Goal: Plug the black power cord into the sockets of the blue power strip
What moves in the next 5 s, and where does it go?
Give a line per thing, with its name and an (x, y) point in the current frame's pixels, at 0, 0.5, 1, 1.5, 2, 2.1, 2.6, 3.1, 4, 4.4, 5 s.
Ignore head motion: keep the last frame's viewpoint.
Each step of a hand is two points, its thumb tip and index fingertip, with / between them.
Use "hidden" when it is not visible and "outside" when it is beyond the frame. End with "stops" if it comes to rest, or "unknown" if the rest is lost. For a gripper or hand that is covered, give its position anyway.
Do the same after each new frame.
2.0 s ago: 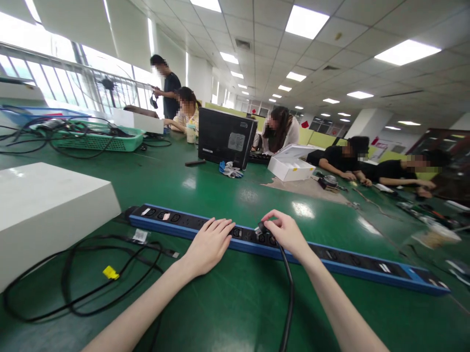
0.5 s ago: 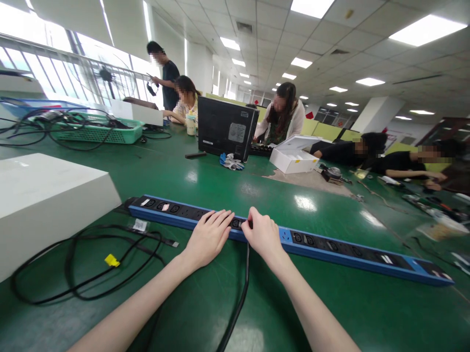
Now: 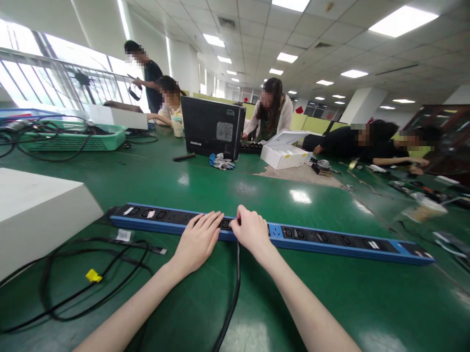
black power cord with plug: (238, 286) (236, 287) (237, 286) (237, 288) (240, 285) (238, 287) (239, 285) (240, 281) (296, 281) (294, 281) (286, 284)
right hand: (238, 221)/(239, 220) (240, 221)/(239, 219) (240, 222)/(238, 221) (242, 223)/(239, 221) (240, 223)/(240, 220) (241, 223)/(240, 220) (239, 222)/(241, 219) (241, 221)/(242, 219) (287, 222)/(289, 222) (284, 224)/(287, 224) (279, 226)/(281, 226)

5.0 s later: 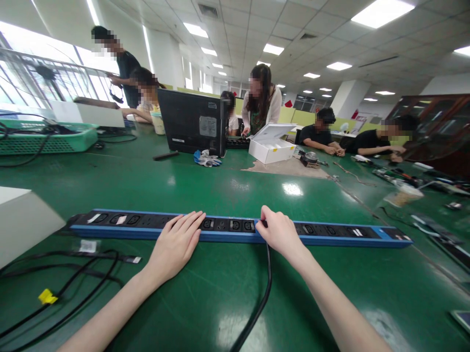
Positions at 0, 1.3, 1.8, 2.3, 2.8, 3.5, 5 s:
black power cord with plug: (269, 282) (267, 291) (270, 286) (277, 279) (333, 275) (319, 289) (312, 296)
left hand: (199, 233)/(209, 215) (250, 220)/(249, 224) stops
right hand: (262, 222)/(264, 221) (266, 223)/(265, 219) (266, 223)/(266, 219) (279, 209)/(280, 210) (329, 214)/(325, 213) (310, 223)/(311, 224) (305, 224)/(305, 224)

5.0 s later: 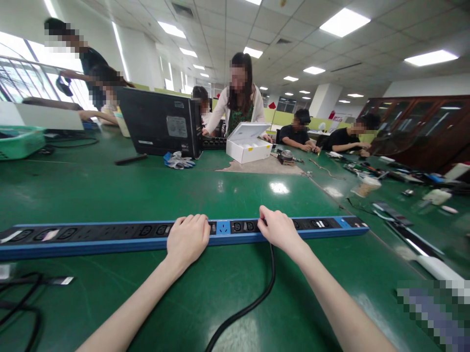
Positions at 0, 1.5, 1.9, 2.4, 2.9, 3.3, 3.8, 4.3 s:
black power cord with plug: (264, 294) (265, 292) (298, 262) (288, 257) (303, 262) (268, 233) (233, 235) (237, 243)
left hand: (208, 223)/(208, 223) (208, 223)/(209, 223) (209, 223)/(209, 223) (209, 223)/(210, 222) (290, 290)/(294, 275) (261, 248)/(267, 233) (233, 224)/(233, 219) (227, 230)/(230, 219)
right hand: (263, 220)/(264, 220) (265, 219)/(266, 219) (299, 191)/(300, 195) (315, 198)/(307, 196) (308, 196)/(298, 193) (300, 213)/(291, 204) (295, 212)/(300, 213) (286, 211)/(289, 211)

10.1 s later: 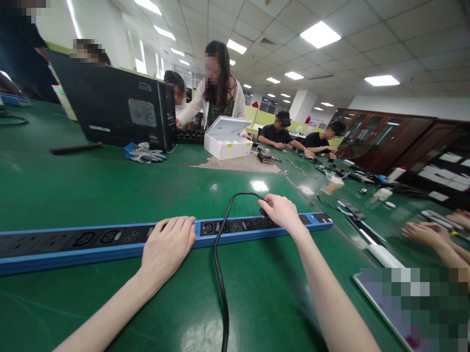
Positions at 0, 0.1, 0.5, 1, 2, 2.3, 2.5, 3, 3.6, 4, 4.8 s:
black power cord with plug: (216, 244) (215, 244) (265, 259) (300, 291) (295, 288) stops
left hand: (195, 230)/(197, 222) (195, 231)/(197, 222) (196, 233)/(199, 221) (269, 229)/(265, 212) (274, 233)/(264, 215) stops
right hand: (262, 201)/(268, 206) (270, 200)/(275, 203) (310, 215)/(302, 211) (299, 212)/(295, 211) (284, 218)/(288, 220) stops

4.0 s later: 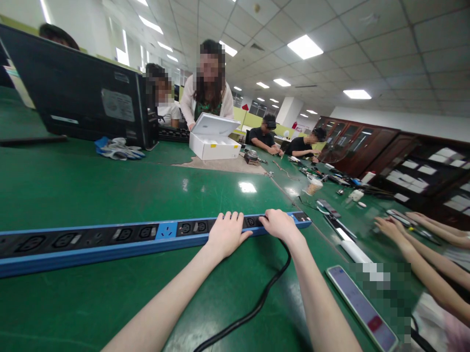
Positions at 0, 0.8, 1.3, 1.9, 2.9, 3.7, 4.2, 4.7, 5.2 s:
black power cord with plug: (268, 287) (269, 286) (268, 286) (259, 276) (288, 279) stops
right hand: (262, 217)/(268, 221) (261, 217)/(268, 222) (261, 216)/(268, 221) (272, 204)/(277, 214) (299, 215)/(300, 214) (289, 215)/(292, 214) stops

